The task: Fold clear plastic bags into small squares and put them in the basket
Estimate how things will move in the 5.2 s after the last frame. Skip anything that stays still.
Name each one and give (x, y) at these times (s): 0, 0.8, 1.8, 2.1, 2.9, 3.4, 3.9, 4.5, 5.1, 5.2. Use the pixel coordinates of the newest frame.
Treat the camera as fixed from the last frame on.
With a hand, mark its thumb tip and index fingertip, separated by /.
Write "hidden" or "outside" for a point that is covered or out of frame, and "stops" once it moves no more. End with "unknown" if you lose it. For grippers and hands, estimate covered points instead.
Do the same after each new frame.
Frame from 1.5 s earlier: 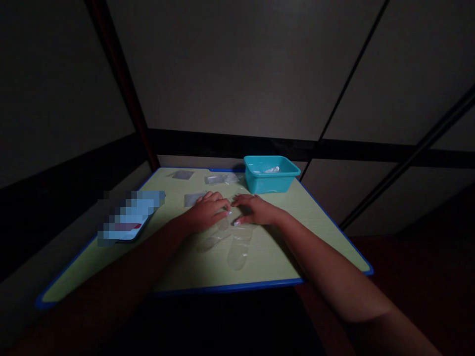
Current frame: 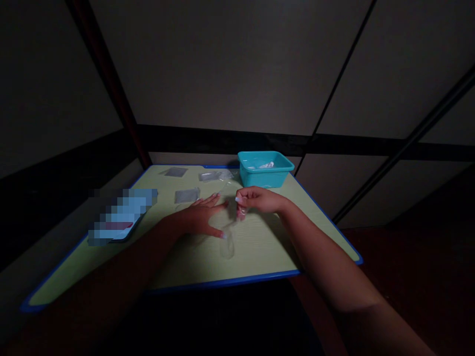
left hand: (222, 237)/(227, 203) (221, 220)/(221, 194) (195, 178)/(194, 187) (203, 185)/(199, 189) (202, 194)/(197, 197) (203, 192)/(198, 194) (209, 192)/(207, 193) (208, 185)/(210, 191) (220, 228)/(224, 201) (219, 228)/(223, 201)
right hand: (236, 203)/(241, 210) (233, 199)/(230, 189) (233, 217)/(232, 193) (233, 220)/(231, 198) stops

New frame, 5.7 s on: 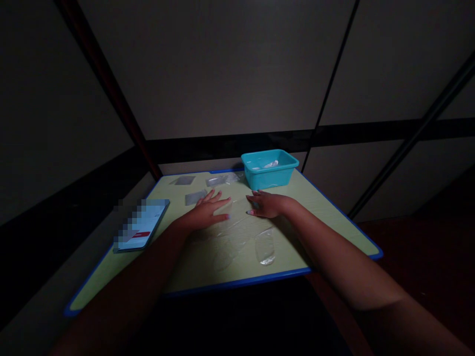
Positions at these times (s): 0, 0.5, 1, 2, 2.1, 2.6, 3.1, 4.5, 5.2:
clear plastic glove-shaped bag: (235, 227) (235, 228) (233, 226) (228, 224) (229, 224) (233, 222) (236, 219) (226, 219) (231, 217)
left hand: (228, 217)/(230, 200) (222, 192)/(226, 207) (221, 194)/(220, 207) (218, 191)/(217, 205) (218, 192)/(218, 205) (233, 217)/(231, 211) (236, 216)/(235, 218) (191, 174)/(186, 188) (205, 179)/(197, 196)
right hand: (249, 214)/(248, 196) (248, 220)/(241, 199) (245, 219)/(238, 199) (252, 261)/(239, 253) (252, 261)/(243, 252) (232, 224)/(235, 221) (234, 196)/(238, 202) (237, 194)/(242, 199) (256, 176)/(272, 181)

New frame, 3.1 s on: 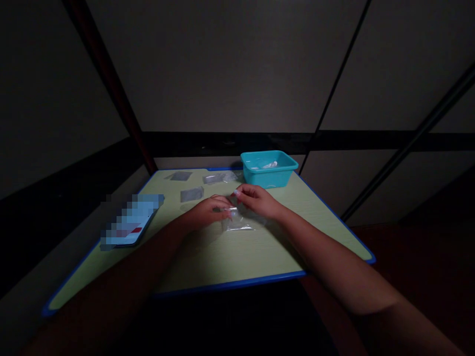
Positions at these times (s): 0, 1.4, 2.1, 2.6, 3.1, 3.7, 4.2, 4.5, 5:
clear plastic glove-shaped bag: (233, 219) (223, 218) (227, 216) (227, 216) (224, 219) stops
left hand: (233, 216)/(232, 217) (188, 170)/(182, 184) (203, 176)/(193, 192) (181, 167)/(182, 187) (198, 172)/(195, 193) (205, 176)/(197, 194) stops
right hand: (232, 195)/(236, 201) (236, 193)/(240, 199) (256, 176)/(271, 182) (260, 172)/(274, 179) (237, 208)/(242, 209) (231, 226)/(219, 212) (238, 242)/(220, 212) (234, 255)/(212, 247) (231, 258)/(210, 241)

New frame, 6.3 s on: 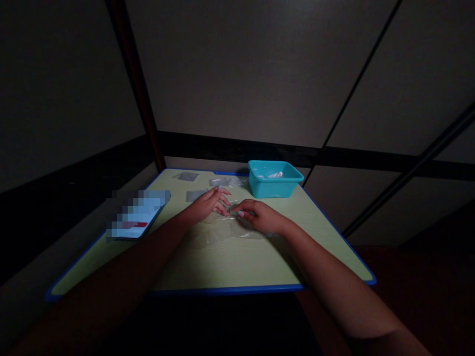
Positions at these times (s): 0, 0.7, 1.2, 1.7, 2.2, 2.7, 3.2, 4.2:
clear plastic glove-shaped bag: (227, 221) (228, 220) (229, 222) (229, 222) (229, 222) (235, 218) (235, 214) (238, 217)
left hand: (224, 185)/(229, 194) (211, 176)/(221, 188) (234, 212)/(232, 212) (234, 207)/(233, 215) (236, 214)/(235, 216) (233, 225)/(238, 216) (229, 214)/(237, 217) (224, 216)/(229, 212)
right hand: (238, 214)/(233, 215) (257, 256)/(240, 249) (250, 240)/(239, 239) (256, 251)/(240, 245) (252, 243)/(236, 233) unknown

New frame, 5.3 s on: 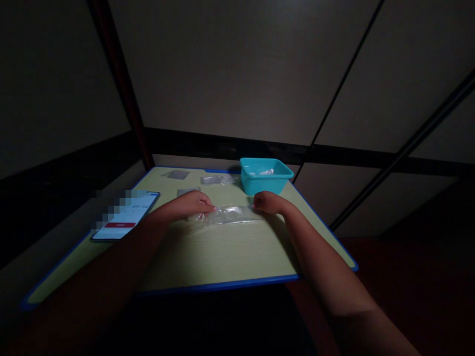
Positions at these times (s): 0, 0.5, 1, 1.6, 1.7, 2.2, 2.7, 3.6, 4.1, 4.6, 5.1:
clear plastic glove-shaped bag: (230, 215) (230, 213) (229, 213) (230, 214) (230, 214) (224, 215) (218, 215) (222, 210) stops
left hand: (216, 209)/(210, 214) (212, 205)/(209, 209) (210, 206)/(209, 209) (210, 208)/(208, 209) (211, 208)/(207, 210) (210, 209)/(207, 210) (211, 198)/(207, 201) (211, 212)/(207, 213) (209, 210)/(207, 210) (205, 211)/(203, 213) (200, 217)/(197, 215)
right hand: (255, 207)/(255, 209) (257, 207)/(256, 208) (258, 208)/(256, 207) (263, 203)/(260, 204) (263, 203)/(260, 204) (235, 204)/(231, 196) (225, 221)/(220, 201) (236, 210)/(232, 195) (236, 212)/(231, 196) (234, 214)/(230, 197) (233, 217)/(231, 197)

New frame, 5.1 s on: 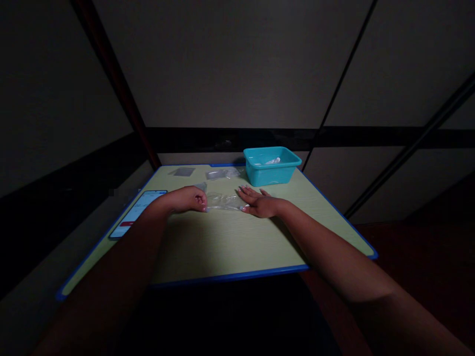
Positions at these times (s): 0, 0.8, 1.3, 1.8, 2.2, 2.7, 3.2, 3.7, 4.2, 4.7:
clear plastic glove-shaped bag: (226, 203) (226, 202) (230, 205) (231, 213) (230, 213) (231, 214) (231, 214) (229, 215) (228, 215) (231, 213)
left hand: (207, 211)/(205, 209) (212, 192)/(200, 200) (225, 196)/(223, 197) (223, 201)/(221, 204) (223, 201)/(222, 204) (226, 198)/(224, 203) (226, 200)/(225, 206) (197, 166)/(211, 186) (198, 166)/(212, 184) (227, 205)/(223, 207)
right hand: (240, 209)/(237, 190) (245, 198)/(240, 183) (240, 210)/(234, 192) (248, 197)/(246, 198) (244, 202)/(242, 201) (244, 202)/(242, 204) (245, 206)/(243, 207) (245, 204)/(243, 206) stops

